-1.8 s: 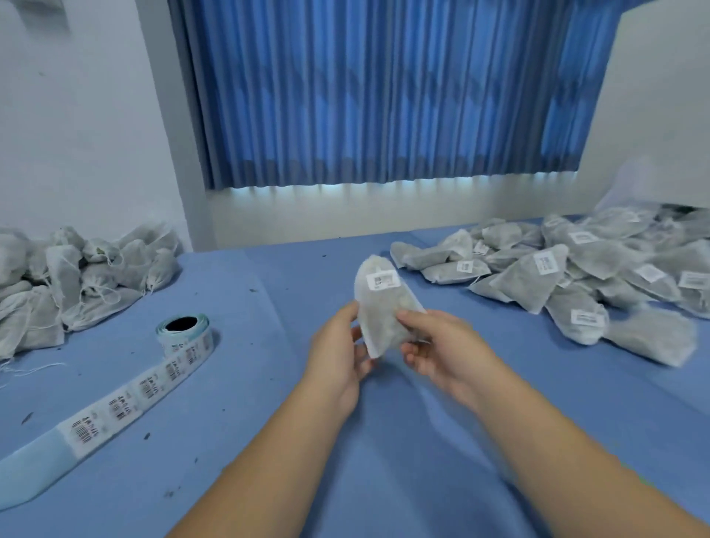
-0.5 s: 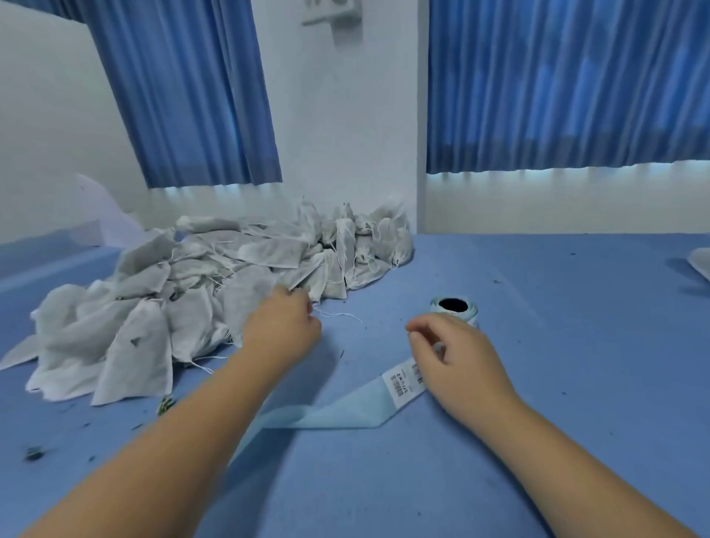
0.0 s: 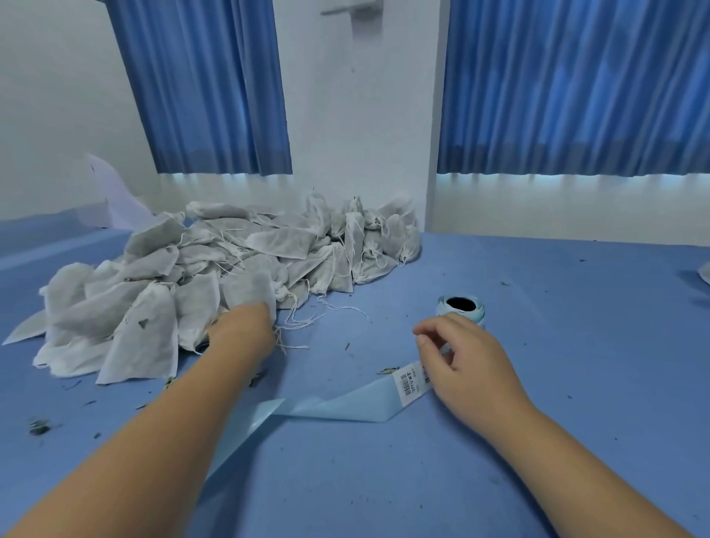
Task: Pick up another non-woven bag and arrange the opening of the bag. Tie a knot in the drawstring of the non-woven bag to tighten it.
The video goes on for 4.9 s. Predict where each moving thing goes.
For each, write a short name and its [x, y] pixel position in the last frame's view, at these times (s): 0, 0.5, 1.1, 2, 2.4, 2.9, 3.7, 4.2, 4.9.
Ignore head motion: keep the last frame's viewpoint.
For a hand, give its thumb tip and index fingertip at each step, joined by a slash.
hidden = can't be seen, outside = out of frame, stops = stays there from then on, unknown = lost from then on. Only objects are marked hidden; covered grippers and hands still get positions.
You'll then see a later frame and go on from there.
white non-woven drawstring bag: [248, 292] [341, 275] [511, 259] [460, 389] [466, 420] [491, 420] [492, 446] [492, 453] [493, 459]
left hand: [258, 330]/[259, 317] [327, 282]/[340, 280] [488, 266]/[507, 252] [459, 324]/[489, 311] [518, 336]/[522, 361] [521, 303]/[553, 331] [537, 351]/[533, 370] [536, 352]/[533, 371] [542, 362]/[542, 389]
right hand: [420, 337]/[410, 340] [434, 325]/[424, 323] [505, 272]/[509, 242] [493, 305]/[488, 322] [527, 320]/[527, 336] [530, 333]/[543, 347] [538, 348]/[536, 369] [532, 355]/[527, 370] [540, 375]/[531, 389]

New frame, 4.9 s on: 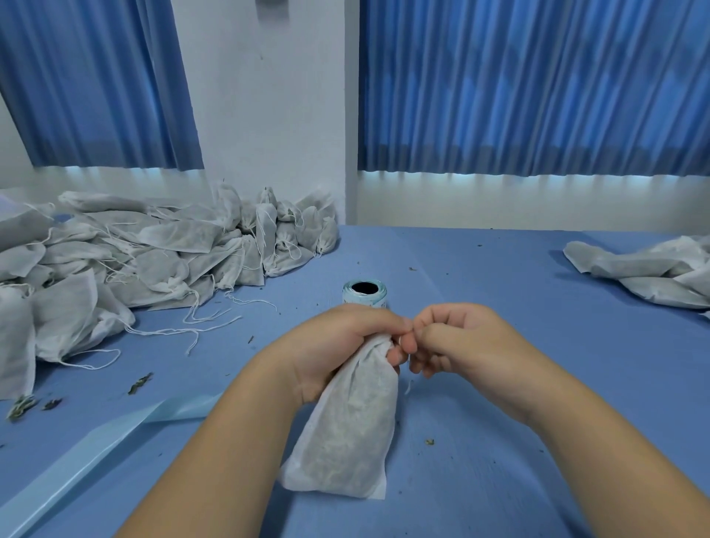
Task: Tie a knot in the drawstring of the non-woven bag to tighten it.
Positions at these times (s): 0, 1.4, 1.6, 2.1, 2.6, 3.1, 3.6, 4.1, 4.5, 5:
white non-woven drawstring bag: [349, 422] [358, 421] [359, 417] [361, 415] [360, 407] [357, 412] [359, 412] [364, 411] stops
left hand: [414, 329]/[409, 353] [437, 323]/[427, 341] [419, 310]/[419, 338] [413, 305]/[416, 332] [416, 306]/[412, 321] [411, 306]/[413, 333] [410, 301]/[410, 329] [406, 294]/[404, 329] [406, 291]/[405, 323] [409, 292]/[409, 322]
right hand: [412, 341]/[400, 354] [425, 335]/[426, 344] [431, 325]/[435, 321] [420, 323]/[411, 317] [421, 323]/[412, 331] [413, 330]/[422, 322] [414, 313]/[425, 311] [408, 316]/[410, 323] [414, 311]/[412, 322] [414, 313]/[411, 326]

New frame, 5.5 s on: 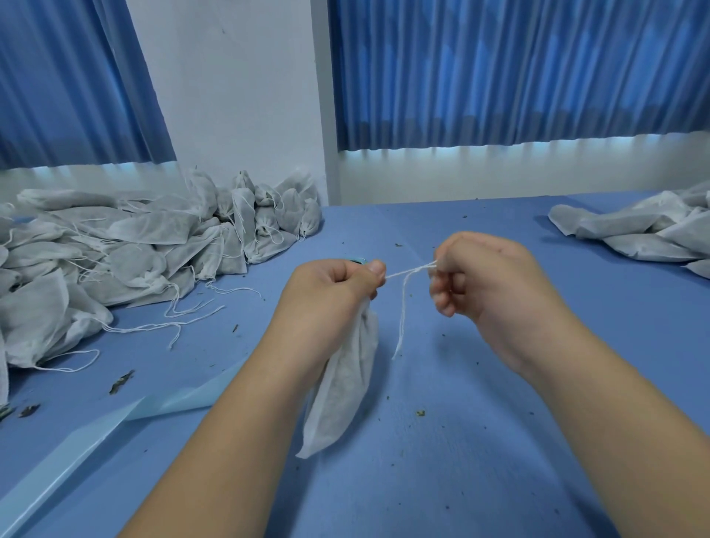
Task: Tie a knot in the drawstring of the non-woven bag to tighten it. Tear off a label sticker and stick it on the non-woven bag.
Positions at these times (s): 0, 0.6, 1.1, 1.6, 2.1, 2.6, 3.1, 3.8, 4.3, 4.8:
white non-woven drawstring bag: [344, 383] [346, 385] [347, 386] [342, 390] [344, 382] [339, 386] [336, 381] [347, 373] [395, 355] [400, 368]
left hand: [379, 260]/[382, 292] [386, 265]/[386, 296] [386, 265]/[386, 290] [381, 259]/[381, 281] [379, 266]/[376, 288] [377, 260]/[380, 282] [370, 256]/[373, 279] [379, 253]/[383, 273] [409, 317]/[408, 281] [421, 339]/[415, 343]
right hand: [441, 270]/[440, 278] [431, 264]/[450, 273] [437, 259]/[447, 268] [436, 273]/[451, 279] [430, 252]/[449, 271] [403, 288]/[393, 281] [402, 281]/[404, 289] [395, 290]/[379, 296] [442, 248]/[450, 261] [449, 252]/[447, 251]

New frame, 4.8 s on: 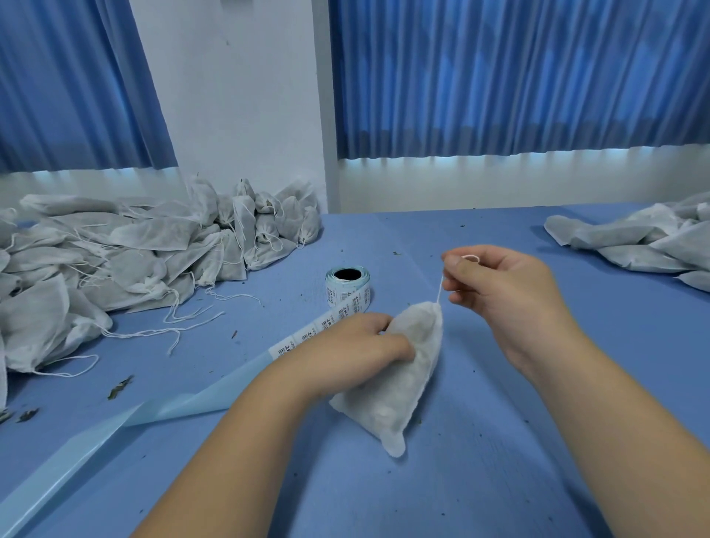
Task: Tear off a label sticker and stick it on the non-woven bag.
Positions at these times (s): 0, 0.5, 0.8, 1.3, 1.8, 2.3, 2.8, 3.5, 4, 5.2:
white non-woven drawstring bag: [397, 375] [398, 352] [399, 348] [385, 323] [354, 327] [243, 394] [238, 410] [239, 415] [236, 414] [329, 390]
white barcode label sticker: [283, 349] [283, 349] [283, 349] hidden hidden hidden hidden hidden [293, 375] [372, 252]
left hand: [418, 347]/[413, 350] [416, 310]/[405, 325] [395, 301]/[396, 322] [387, 268]/[401, 298] [363, 298]/[359, 307] [232, 355]/[235, 378] [222, 371]/[233, 371] [226, 373]/[235, 379] [220, 373]/[231, 379] [341, 349]/[350, 363]
right hand: [446, 261]/[444, 260] [403, 300]/[388, 298] [405, 297]/[401, 297] [394, 297]/[370, 284] [402, 291]/[381, 282] [328, 361]/[309, 324] [271, 368]/[267, 355] [302, 361]/[284, 347] [314, 364]/[295, 359] [389, 267]/[369, 241]

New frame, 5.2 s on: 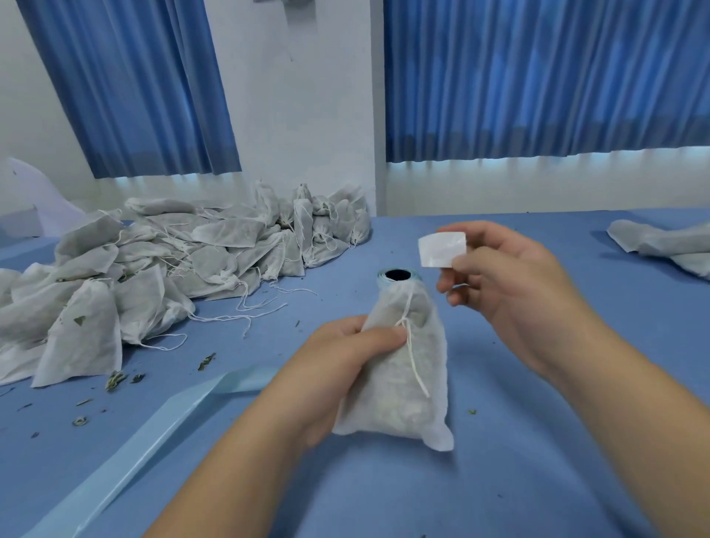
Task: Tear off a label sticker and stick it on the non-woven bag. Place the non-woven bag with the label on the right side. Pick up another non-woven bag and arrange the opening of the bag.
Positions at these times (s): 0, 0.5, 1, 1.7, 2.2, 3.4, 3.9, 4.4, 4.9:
white non-woven drawstring bag: [402, 368] [464, 376] [442, 371] [446, 361] [463, 347] [698, 292] outside stops
white barcode label sticker: [442, 250] [464, 292] [457, 320] [451, 311] [456, 305] [670, 258] outside stops
left hand: [407, 336]/[414, 350] [479, 351]/[461, 356] [450, 343]/[457, 349] [451, 312]/[448, 329] [429, 286]/[450, 310] [591, 299]/[593, 288] [479, 278]/[491, 273] [289, 283]/[295, 290] [221, 299]/[225, 276]
right hand: [453, 264]/[434, 240] [481, 301]/[466, 291] [479, 314]/[460, 313] [444, 321]/[459, 321] [456, 311]/[459, 312] [685, 302]/[676, 306] [540, 296]/[541, 297] [334, 297]/[316, 294] [323, 309]/[321, 320]

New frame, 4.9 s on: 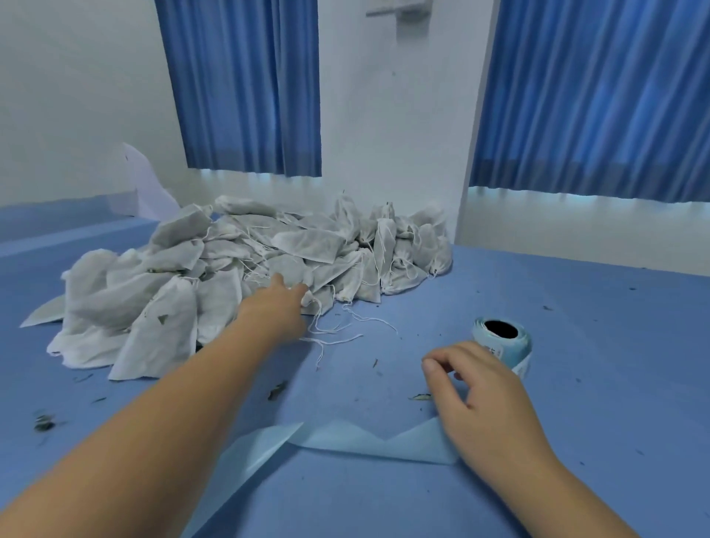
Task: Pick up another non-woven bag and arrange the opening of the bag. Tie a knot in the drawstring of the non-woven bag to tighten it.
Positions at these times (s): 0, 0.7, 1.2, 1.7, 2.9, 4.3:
white non-woven drawstring bag: [288, 277] [312, 268] [604, 311] outside outside outside
left hand: [296, 317]/[302, 291] [301, 262]/[317, 248] [516, 265]/[538, 241] outside outside outside
right hand: [425, 364]/[422, 380] [429, 363]/[427, 379] [563, 311]/[554, 284] [707, 388]/[704, 432] outside outside

